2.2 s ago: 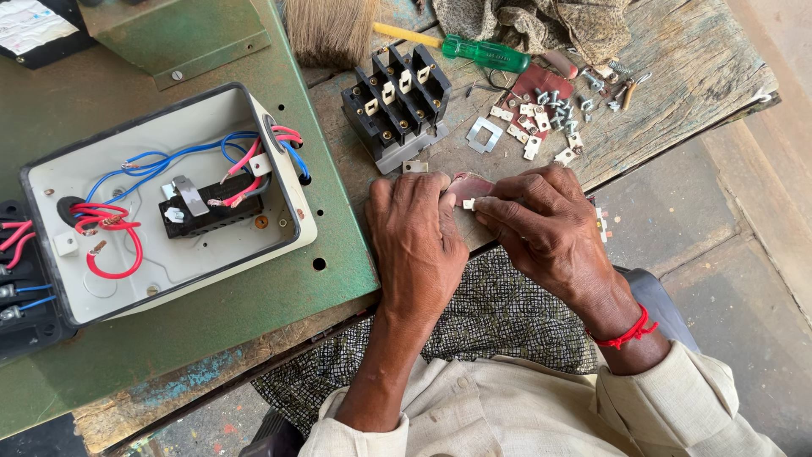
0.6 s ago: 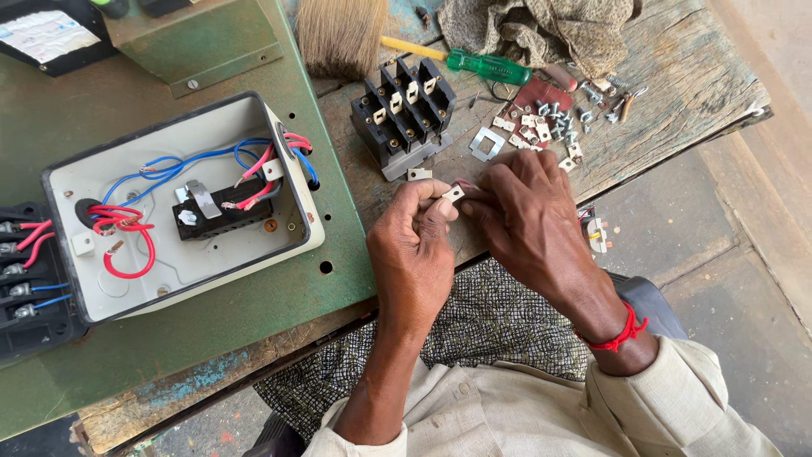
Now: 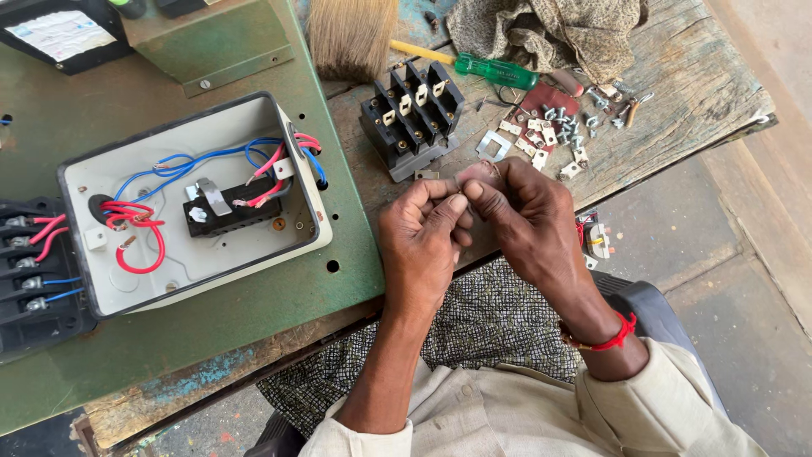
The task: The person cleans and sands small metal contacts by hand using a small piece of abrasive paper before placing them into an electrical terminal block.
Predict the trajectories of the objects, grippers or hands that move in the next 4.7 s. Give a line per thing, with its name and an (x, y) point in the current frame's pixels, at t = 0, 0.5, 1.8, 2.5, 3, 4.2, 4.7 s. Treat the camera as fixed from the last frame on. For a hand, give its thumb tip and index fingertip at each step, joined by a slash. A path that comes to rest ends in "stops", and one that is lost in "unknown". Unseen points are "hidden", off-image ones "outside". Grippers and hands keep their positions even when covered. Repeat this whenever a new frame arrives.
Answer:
small reddish abrasive paper piece: (480, 176) (485, 179) (477, 196) (479, 168) (486, 176) (488, 195) (524, 208)
small metal contact with hole: (462, 192) hidden hidden hidden hidden hidden (463, 210)
left hand: (463, 197)/(466, 189) (460, 182)/(460, 194) (449, 185)/(456, 203) (454, 192)/(459, 207) (456, 197)/(461, 208) (461, 205)/(465, 203) (446, 197)/(451, 193)
right hand: (470, 188)/(472, 186) (472, 182)/(487, 192) (467, 190)/(489, 205) (468, 171)/(494, 188) (476, 180)/(500, 194) (472, 201)/(493, 206) (522, 206)/(530, 225)

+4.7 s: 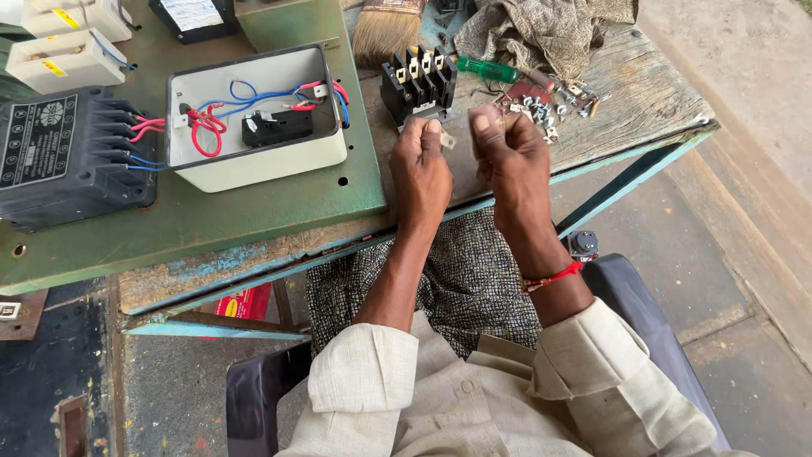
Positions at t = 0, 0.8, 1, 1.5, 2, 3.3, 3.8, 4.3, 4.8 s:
small reddish abrasive paper piece: (485, 121) (464, 129) (467, 128) (464, 119) (464, 114) (474, 119) (458, 129) (468, 130) (458, 125)
left hand: (433, 124)/(439, 128) (443, 131)/(450, 145) (444, 127)/(450, 144) (443, 130)/(449, 145) (445, 133)/(447, 147) (431, 128)/(436, 133) (435, 127)/(438, 131) (433, 124)/(437, 126) (434, 130)/(439, 135)
right hand: (483, 118)/(492, 140) (457, 128)/(471, 141) (456, 127)/(471, 137) (456, 119)/(469, 133) (457, 115)/(466, 128) (468, 119)/(476, 135) (451, 128)/(468, 149) (464, 128)/(470, 145) (452, 126)/(472, 147)

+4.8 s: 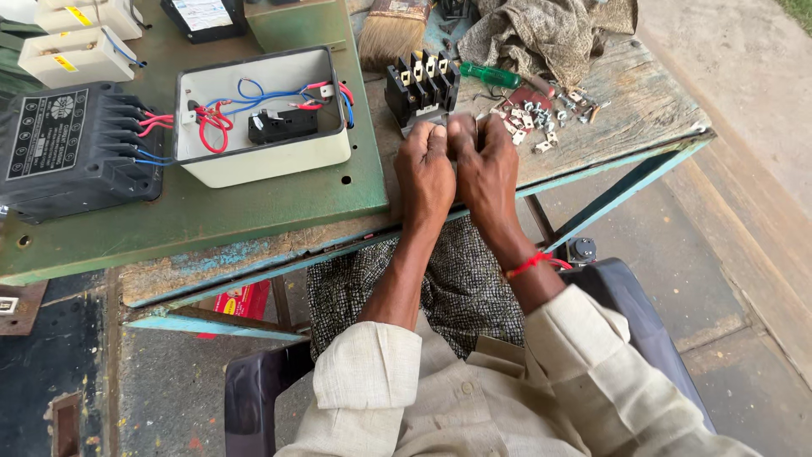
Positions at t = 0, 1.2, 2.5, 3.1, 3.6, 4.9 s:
small metal contact with hole: hidden (449, 142) (456, 127) (449, 143) hidden hidden
left hand: (439, 129)/(443, 135) (441, 124)/(448, 128) (452, 130)/(465, 143) (447, 134)/(454, 140) (441, 132)/(446, 146) (433, 133)/(440, 141)
right hand: (456, 126)/(475, 147) (457, 111)/(470, 128) (465, 123)/(463, 128) (471, 132)/(475, 115) (452, 134)/(460, 146) (449, 137)/(472, 153)

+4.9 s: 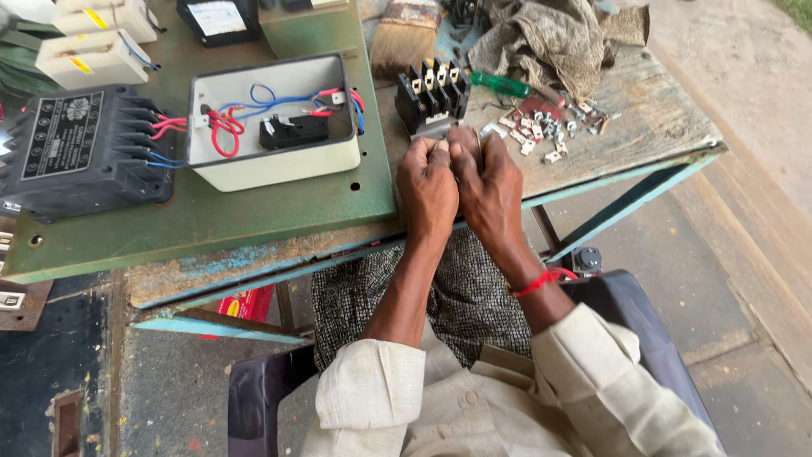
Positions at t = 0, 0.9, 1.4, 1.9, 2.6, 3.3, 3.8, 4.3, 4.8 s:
small reddish abrasive paper piece: (463, 137) (462, 138) (463, 138) (476, 126) (468, 138) (479, 115) (489, 141) (489, 156) (489, 171)
small metal contact with hole: hidden hidden hidden hidden hidden (462, 156) (449, 140) hidden hidden
left hand: (442, 141)/(448, 149) (441, 142)/(446, 151) (440, 143)/(445, 153) (446, 144)/(453, 161) (447, 145)/(448, 152) (453, 149)/(454, 157) (450, 167)/(440, 137) (465, 183)/(473, 155) (472, 185)/(473, 157)
right hand: (458, 145)/(480, 162) (459, 146)/(475, 159) (457, 145)/(477, 164) (470, 133)/(479, 155) (459, 146)/(468, 145) (471, 117)/(481, 137) (498, 147)/(495, 145) (491, 186)/(490, 178) (565, 162)/(553, 150)

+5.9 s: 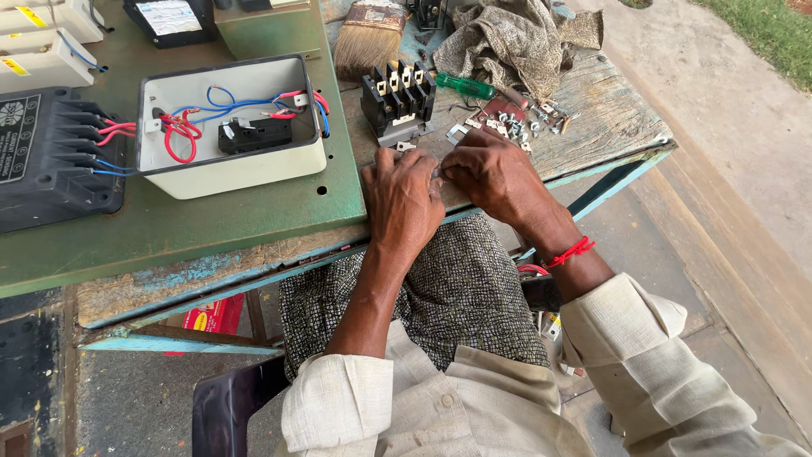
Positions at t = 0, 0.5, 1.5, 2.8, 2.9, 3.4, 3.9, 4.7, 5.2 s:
left hand: (435, 185)/(433, 164) (431, 181)/(431, 177) (427, 185)/(431, 181) (427, 188)/(432, 179) stops

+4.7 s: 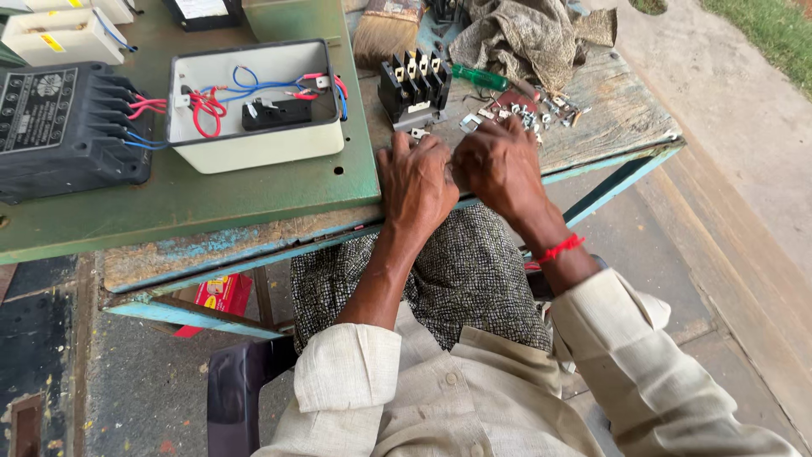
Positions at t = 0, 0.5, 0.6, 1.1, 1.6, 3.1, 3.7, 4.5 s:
small metal contact with hole: hidden hidden hidden hidden hidden hidden (459, 148) (440, 146)
left hand: (439, 170)/(444, 160) (441, 173)/(444, 159) (440, 170)/(445, 161) (439, 172)/(445, 159) (443, 170)/(447, 158) (443, 171)/(446, 165) (461, 155)/(454, 139) (439, 149)/(443, 147)
right hand: (459, 164)/(465, 161) (464, 156)/(466, 157) (458, 168)/(462, 166) (456, 165)/(462, 162) (455, 167)/(461, 163) (463, 174)/(466, 170) (468, 154)/(462, 153) (456, 168)/(457, 138)

